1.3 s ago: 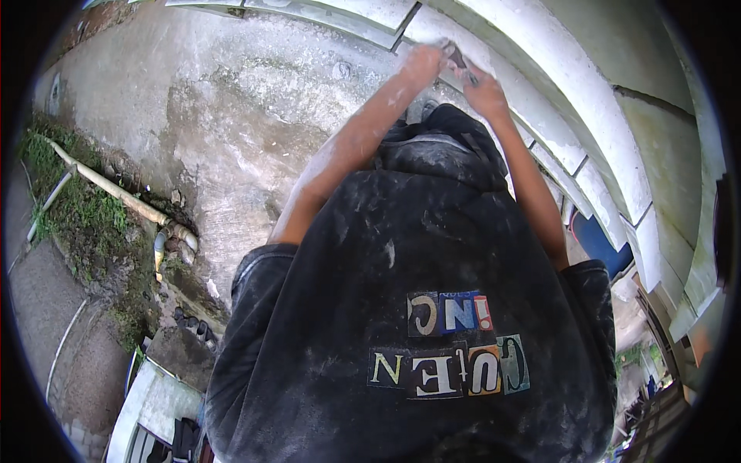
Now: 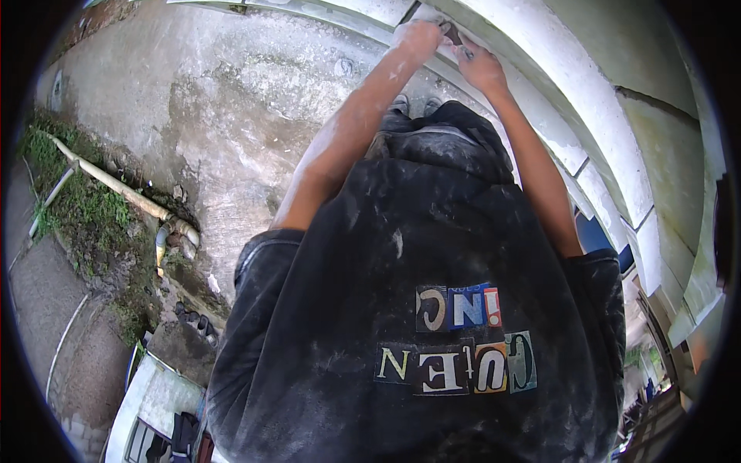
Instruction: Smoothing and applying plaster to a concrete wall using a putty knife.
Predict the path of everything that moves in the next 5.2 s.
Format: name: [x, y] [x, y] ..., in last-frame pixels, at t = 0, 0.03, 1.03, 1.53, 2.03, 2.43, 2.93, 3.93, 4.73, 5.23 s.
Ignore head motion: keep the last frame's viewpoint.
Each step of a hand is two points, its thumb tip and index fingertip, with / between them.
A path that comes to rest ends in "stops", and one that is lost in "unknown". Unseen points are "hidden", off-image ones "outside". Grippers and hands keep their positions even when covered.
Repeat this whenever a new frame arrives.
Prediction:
metal putty knife: [456, 41] [451, 40] [454, 54] [460, 51] [466, 62] [466, 58] [457, 47] [458, 45] [466, 56] [469, 58]
left hand: [451, 53]/[440, 46] [448, 53]/[437, 46] [448, 64]/[444, 47] [453, 63]/[450, 45] [455, 63]/[454, 50] [457, 60]/[452, 47] [451, 55]/[440, 49] [457, 53]/[444, 45] [461, 63]/[449, 50] [465, 62]/[452, 50]
right hand: [453, 50]/[461, 32] [450, 54]/[458, 37] [455, 70]/[461, 52] [460, 68]/[468, 51] [463, 73]/[468, 56] [464, 67]/[468, 51] [459, 62]/[463, 44] [462, 63]/[465, 46] [467, 67]/[471, 49] [469, 72]/[473, 53]

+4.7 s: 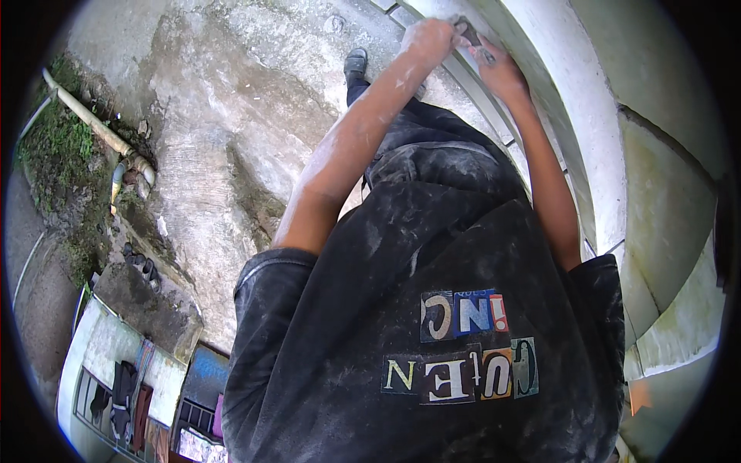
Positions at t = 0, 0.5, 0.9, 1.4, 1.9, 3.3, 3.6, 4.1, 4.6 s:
metal putty knife: [474, 39] [476, 42] [470, 27] [448, 2] [493, 49] [464, 22] [454, 15] [433, 17] [435, 9]
left hand: [465, 45]/[458, 29] [470, 44]/[462, 29] [462, 35]/[455, 20] [432, 11]/[427, 6] [301, 109]/[292, 108] [278, 108]/[278, 110] [270, 111]/[269, 114] [265, 76]/[269, 82] [253, 64]/[265, 65]
right hand: [470, 50]/[483, 35] [470, 54]/[482, 39] [466, 43]/[476, 28] [446, 22]/[461, 12] [493, 62]/[495, 46] [452, 36]/[467, 17] [444, 18]/[458, 7] [424, 17]/[442, 10] [426, 12]/[444, 6]

